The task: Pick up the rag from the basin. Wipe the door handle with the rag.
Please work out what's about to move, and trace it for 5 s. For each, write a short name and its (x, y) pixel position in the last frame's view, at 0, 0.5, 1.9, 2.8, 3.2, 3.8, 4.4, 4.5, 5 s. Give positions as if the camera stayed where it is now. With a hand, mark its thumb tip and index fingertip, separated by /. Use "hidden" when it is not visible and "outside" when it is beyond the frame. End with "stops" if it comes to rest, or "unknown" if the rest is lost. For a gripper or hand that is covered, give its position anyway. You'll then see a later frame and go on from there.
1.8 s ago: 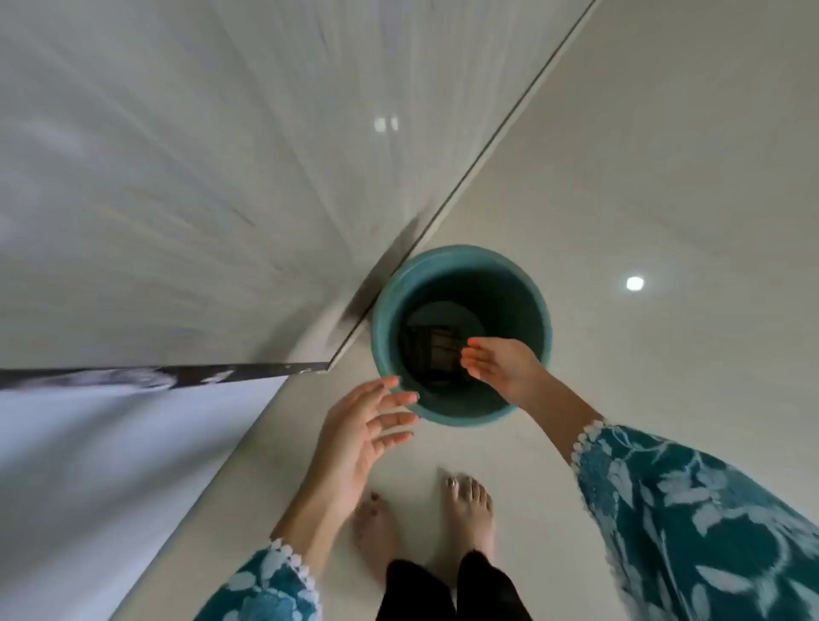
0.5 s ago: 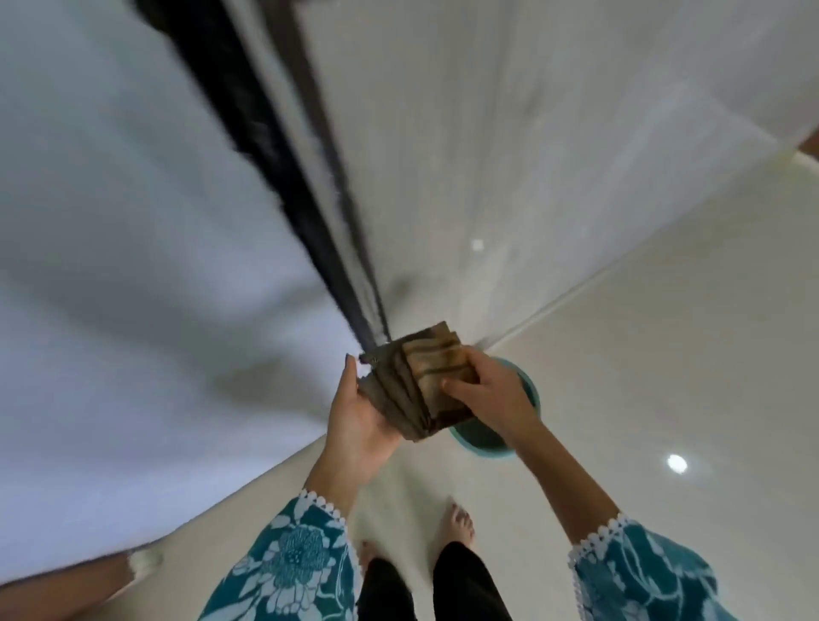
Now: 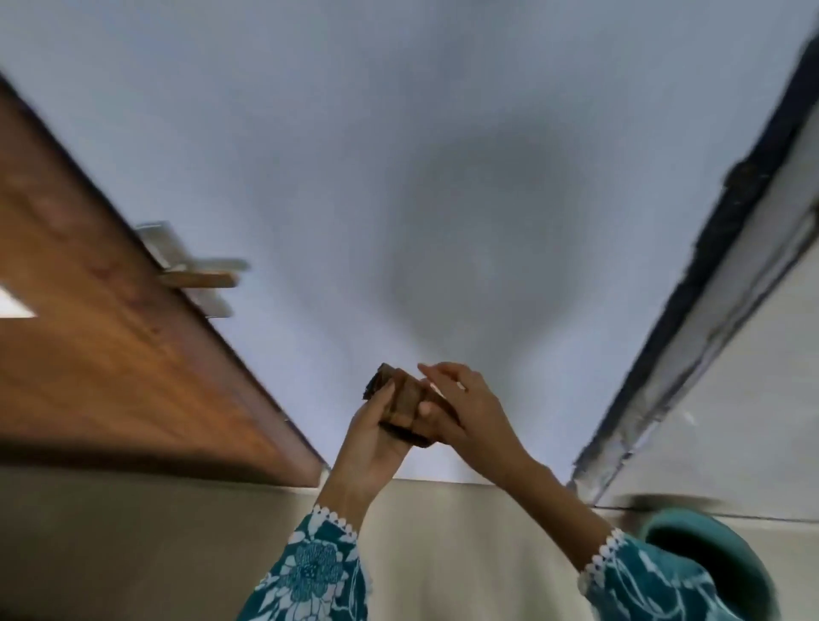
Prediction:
brown plaid rag: (403, 405) (183, 382) (201, 275) (150, 273) (224, 277) (231, 288) (216, 307) (207, 305) (179, 308)
left hand: (399, 385)/(421, 385) (145, 386)/(192, 377) (68, 228)/(34, 198) (75, 235)/(23, 202) (77, 234)/(29, 200) (78, 236)/(37, 201) (77, 237)/(30, 203) stops
right hand: (419, 403)/(414, 367) (178, 387)/(191, 335) (226, 284)/(210, 267) (175, 275)/(168, 262) (251, 290)/(228, 265) (241, 295)/(229, 280) (210, 294)/(238, 290) (198, 294)/(237, 287) (177, 303)/(198, 288)

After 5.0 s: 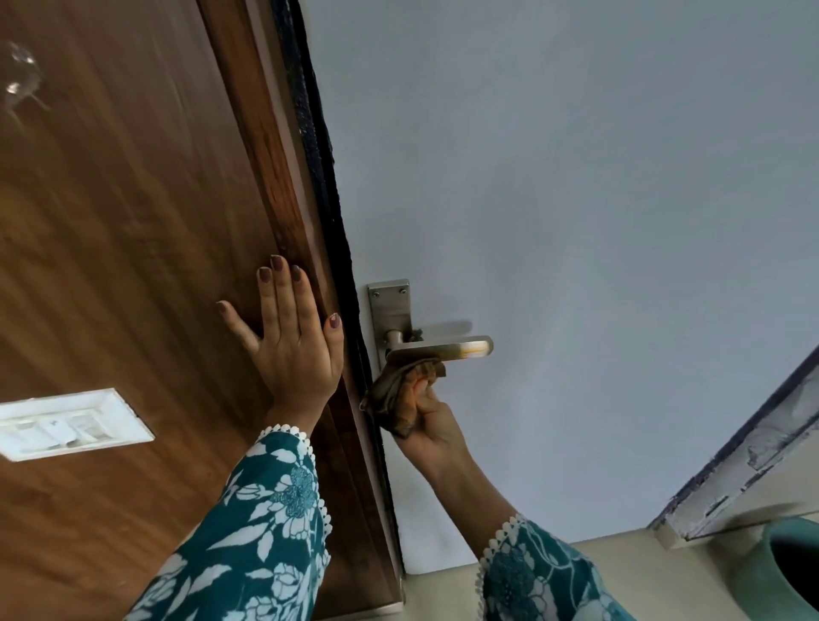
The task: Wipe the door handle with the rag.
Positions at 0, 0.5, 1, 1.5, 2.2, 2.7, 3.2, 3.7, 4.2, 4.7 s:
brown plaid rag: (401, 392) (387, 391) (442, 386) (494, 350) (417, 365) (409, 358) (435, 357) (389, 369) (387, 398) (442, 418)
left hand: (328, 309)/(293, 263) (329, 313)/(293, 265) (329, 311)/(295, 264) (327, 302)/(291, 257) (326, 310)/(292, 268) (332, 318)/(297, 275) (335, 320)/(300, 277) (335, 323)/(301, 281) (318, 365)/(299, 310) (404, 398)/(424, 390)
right hand: (403, 385)/(401, 363) (380, 381)/(382, 363) (456, 378)/(447, 353) (491, 373)/(508, 344) (426, 380)/(430, 359) (427, 380)/(425, 360) (445, 386)/(446, 357) (407, 375)/(401, 369) (391, 411)/(388, 387) (452, 399)/(435, 397)

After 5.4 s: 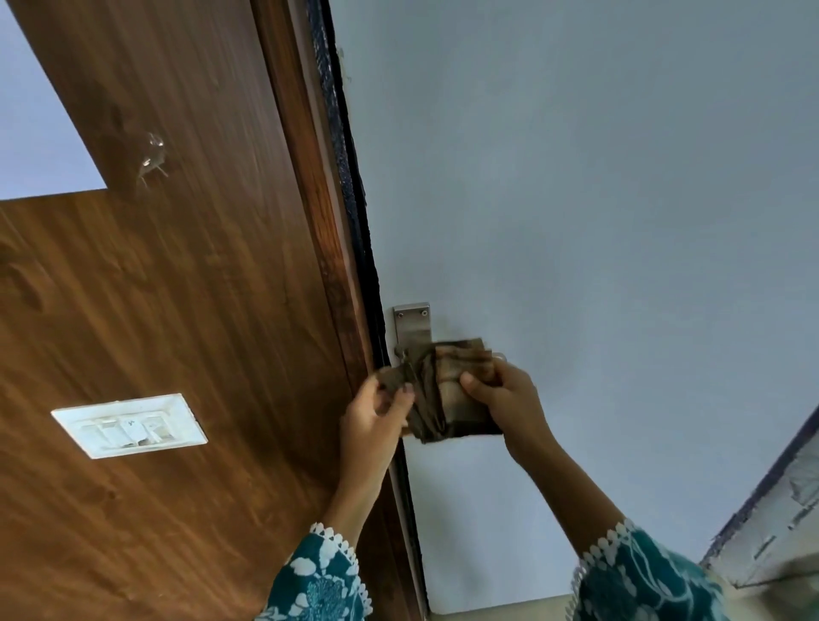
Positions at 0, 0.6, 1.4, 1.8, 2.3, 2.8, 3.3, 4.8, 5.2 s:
brown plaid rag: (443, 389) (421, 355) (407, 363) (438, 363) (407, 365) (511, 379) (416, 397) (543, 408) (525, 429)
left hand: (407, 389)/(401, 371) (361, 301)/(339, 260) (360, 301)/(342, 262) (361, 301)/(343, 263) (361, 301)/(339, 260) (359, 301)/(339, 262) (360, 302)/(341, 265) (401, 351)/(382, 307) (508, 430)/(514, 424)
right hand: (463, 378)/(460, 369) (424, 360)/(431, 341) (415, 376)/(410, 347) (460, 366)/(451, 341) (427, 368)/(415, 343) (511, 385)/(513, 371) (419, 388)/(417, 376) (564, 399)/(542, 388) (566, 412)/(526, 404)

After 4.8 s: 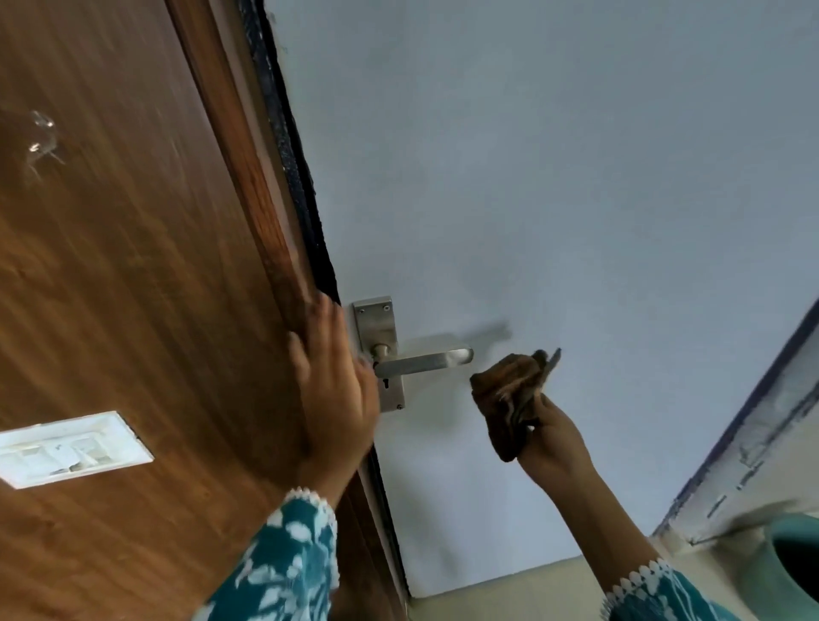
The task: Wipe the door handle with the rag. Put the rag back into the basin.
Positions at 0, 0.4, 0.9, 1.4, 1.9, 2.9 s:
brown plaid rag: (511, 398) (493, 422) (636, 463) outside outside (799, 587)
left hand: (361, 350)/(337, 305) (476, 425)/(482, 418) (600, 445)/(598, 443) outside outside (779, 531)/(783, 533)
right hand: (531, 388)/(509, 378) (533, 401)/(494, 396) (650, 476)/(638, 468) outside outside (813, 593)/(816, 604)

